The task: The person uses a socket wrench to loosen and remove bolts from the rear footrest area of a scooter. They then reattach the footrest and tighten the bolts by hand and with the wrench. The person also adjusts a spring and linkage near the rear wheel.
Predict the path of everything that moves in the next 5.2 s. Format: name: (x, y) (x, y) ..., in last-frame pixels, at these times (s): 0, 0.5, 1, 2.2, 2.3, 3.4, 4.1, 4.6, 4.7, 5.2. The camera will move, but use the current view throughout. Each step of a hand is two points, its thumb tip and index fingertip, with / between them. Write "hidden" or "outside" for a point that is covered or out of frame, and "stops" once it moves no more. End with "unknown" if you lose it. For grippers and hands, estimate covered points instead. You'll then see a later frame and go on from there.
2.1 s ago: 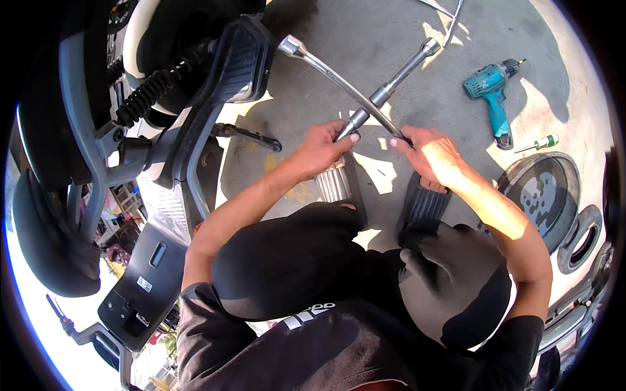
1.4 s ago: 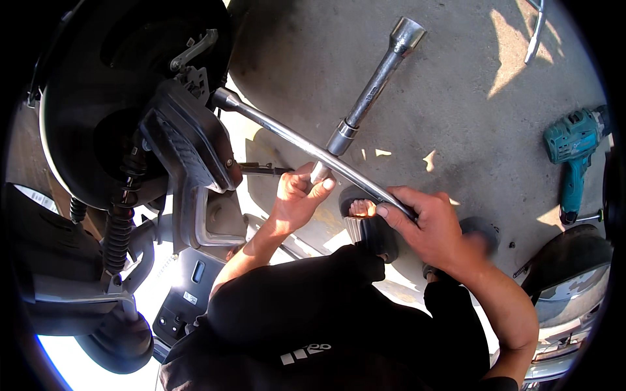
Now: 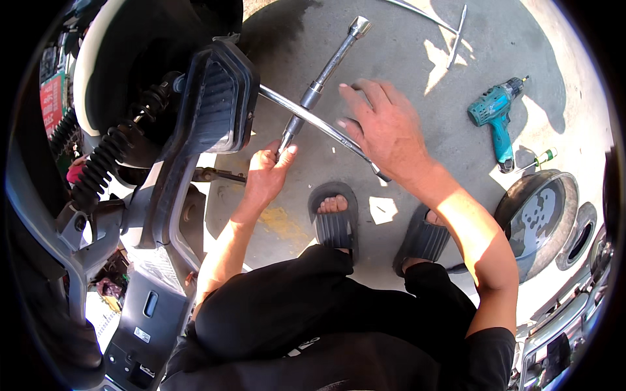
chrome cross socket wrench: (303, 113) (308, 112) (309, 108) (345, 130) (348, 127) (312, 109) (309, 99) (316, 93) stops
left hand: (295, 145)/(286, 157) (301, 146)/(289, 157) (303, 148)/(291, 163) (402, 9)/(374, 14) (400, 14)/(376, 26) (294, 149)/(293, 137) (297, 158)/(294, 154) (295, 169)/(292, 167) (289, 172)/(289, 165) (278, 168)/(288, 158)
right hand: (344, 112)/(345, 89) (325, 95)/(324, 90) (377, 105)/(392, 89) (355, 158)/(353, 154) (352, 158)/(353, 154) (366, 142)/(368, 123) (364, 126)/(359, 108) (350, 113)/(355, 107) (344, 115)/(352, 107) (354, 98)/(351, 83)

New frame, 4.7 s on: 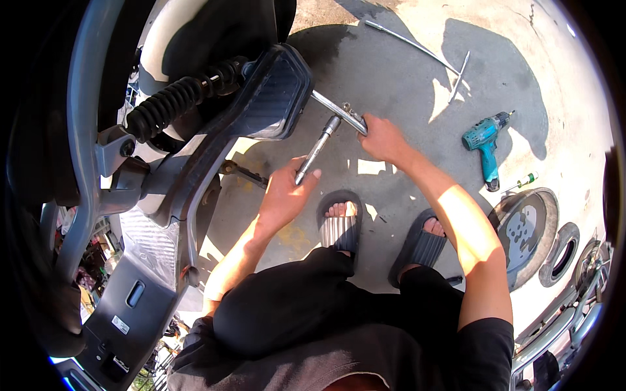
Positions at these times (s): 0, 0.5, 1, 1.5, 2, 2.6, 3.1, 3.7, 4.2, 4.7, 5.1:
chrome cross socket wrench: (339, 111) (341, 113) (336, 110) (352, 93) (345, 108) (361, 135) (345, 123) (337, 116) (337, 114) (348, 112) (342, 109)
left hand: (316, 166)/(312, 163) (307, 161)/(313, 156) (292, 165)/(300, 152) (299, 165)/(309, 177) (308, 150)/(313, 153) (338, 174)/(326, 171) (345, 146)/(337, 144) (347, 133)/(334, 131) (346, 130)/(331, 130) (357, 130)/(345, 128) (343, 134)/(331, 136)
right hand: (359, 129)/(366, 125) (369, 116)/(367, 104) (353, 125)/(362, 117) (355, 139)/(359, 128) (347, 138)/(351, 132) (377, 150)/(382, 140) (379, 141)/(383, 128) (354, 128)/(367, 112) (362, 102)/(359, 98) (385, 70)/(388, 70) (368, 80)/(369, 78)

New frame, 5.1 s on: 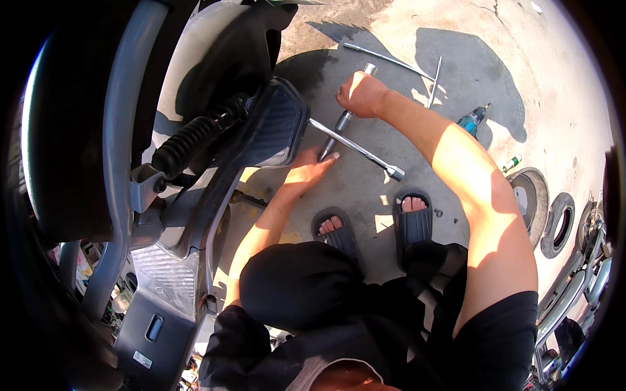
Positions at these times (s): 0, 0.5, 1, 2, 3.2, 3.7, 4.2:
chrome cross socket wrench: (335, 135) (330, 140) (335, 138) (313, 143) (398, 83) stops
small dark metal nut: (438, 212) (438, 212) (438, 212) (438, 212) (438, 212) (437, 216) (401, 127)
left hand: (338, 156)/(326, 159) (319, 164)/(310, 182) (314, 176)/(306, 191) (290, 168)/(283, 190) (355, 182)/(349, 175) (325, 188)/(326, 177) (295, 151)/(299, 130)
right hand: (354, 103)/(354, 101) (349, 107)/(347, 100) (345, 114)/(341, 107) (319, 112)/(319, 106) (450, 211)/(457, 201) (436, 222)/(438, 211) (402, 134)/(396, 123)

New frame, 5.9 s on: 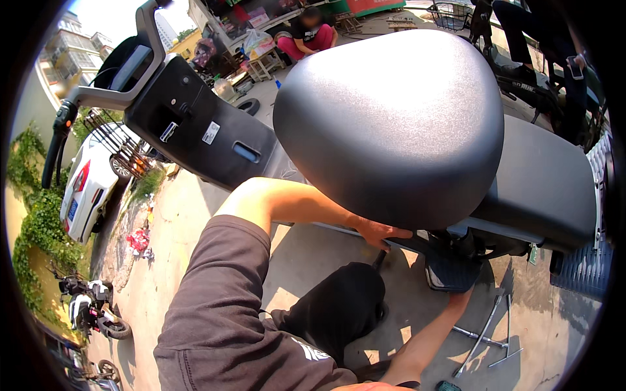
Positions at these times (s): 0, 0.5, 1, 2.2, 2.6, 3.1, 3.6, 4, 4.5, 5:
right hand: (468, 270)/(465, 264) (468, 272)/(460, 264) (467, 269)/(460, 261) (465, 265)/(460, 255) (462, 264)/(457, 254) (465, 265)/(458, 254) (465, 266)/(459, 256) (462, 269)/(456, 259) (453, 255)/(450, 246) (455, 255)/(453, 247)

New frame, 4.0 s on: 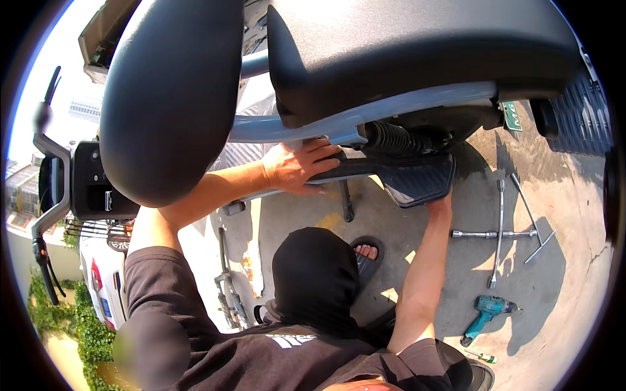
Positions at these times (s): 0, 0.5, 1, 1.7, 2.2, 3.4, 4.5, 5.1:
chrome cross socket wrench: (500, 235) (500, 235) (500, 235) (502, 230) (494, 228) (442, 225) (447, 226) (456, 228)
left hand: (318, 190)/(334, 161) (303, 185)/(325, 157) (308, 182)/(328, 154) (303, 177)/(321, 153) (400, 247)/(416, 229) (407, 176)/(419, 189) (411, 208)/(404, 212) (401, 211)/(389, 217)
right hand: (439, 164)/(429, 155) (421, 153)/(414, 145) (423, 153)/(417, 146) (485, 211)/(493, 216) (489, 230)/(490, 236) (434, 237)/(443, 235) (437, 209)/(429, 219) (437, 204)/(428, 217)

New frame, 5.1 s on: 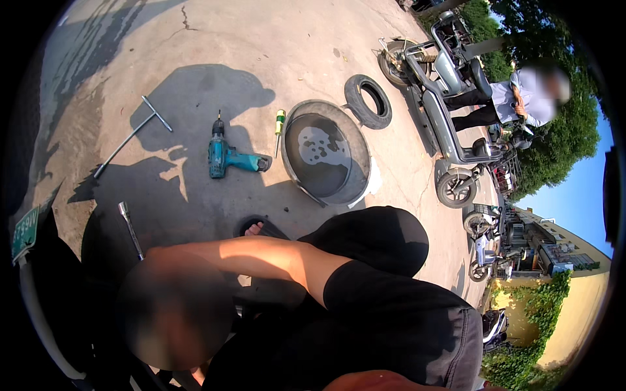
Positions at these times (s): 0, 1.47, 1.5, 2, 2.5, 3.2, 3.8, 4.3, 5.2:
chrome cross socket wrench: (142, 258) (151, 284) (151, 285) (150, 282) (161, 275) (160, 186) stops
thin brake linkage rod with spring: hidden hidden hidden hidden hidden hidden (109, 313) (124, 338) (105, 324)
left hand: (160, 306)/(172, 312) (171, 315)/(184, 330) (172, 316)/(186, 331) (170, 316)/(186, 336) (180, 300)/(187, 315) (136, 336)/(126, 328) (128, 329)/(110, 326) (141, 352)/(159, 359) (116, 340)/(132, 350)
right hand: (135, 278)/(149, 282) (134, 256)/(134, 243) (135, 257)/(134, 244) (136, 260)/(138, 247) (153, 223)/(151, 216) (146, 208)/(143, 194) (100, 292)/(105, 304) (116, 330)/(120, 336) (97, 310)/(98, 313)

